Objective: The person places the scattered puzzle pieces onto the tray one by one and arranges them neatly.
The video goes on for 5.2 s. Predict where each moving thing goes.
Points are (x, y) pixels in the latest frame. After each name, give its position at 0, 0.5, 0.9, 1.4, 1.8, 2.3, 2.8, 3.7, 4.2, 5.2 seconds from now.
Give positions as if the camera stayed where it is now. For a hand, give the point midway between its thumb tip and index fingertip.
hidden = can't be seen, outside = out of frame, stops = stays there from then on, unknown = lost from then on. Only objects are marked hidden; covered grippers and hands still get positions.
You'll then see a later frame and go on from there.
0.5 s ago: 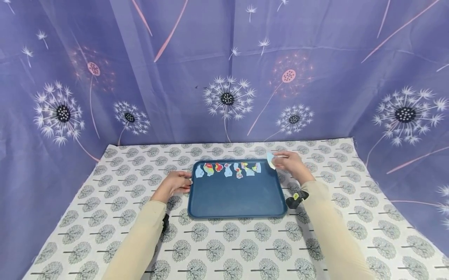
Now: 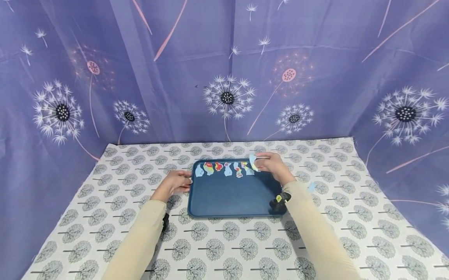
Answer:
curved blue and green puzzle piece: (253, 162) (242, 164) (232, 167) (214, 175) (202, 182) (199, 185) stops
right hand: (257, 160) (247, 162) (237, 164) (218, 172) (206, 178) (202, 183) (202, 184) (226, 169) (252, 164) (306, 171)

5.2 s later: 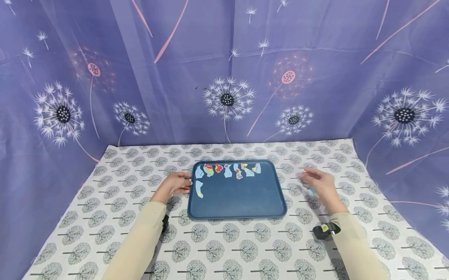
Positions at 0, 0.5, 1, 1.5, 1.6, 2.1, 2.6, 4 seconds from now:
small light blue puzzle piece: (311, 191) (311, 191) (311, 188) (309, 188) (309, 188) (298, 181) (277, 176) (218, 179)
right hand: (305, 172) (316, 180) (312, 188) (311, 187) (312, 186) (302, 178) (282, 172) (221, 175)

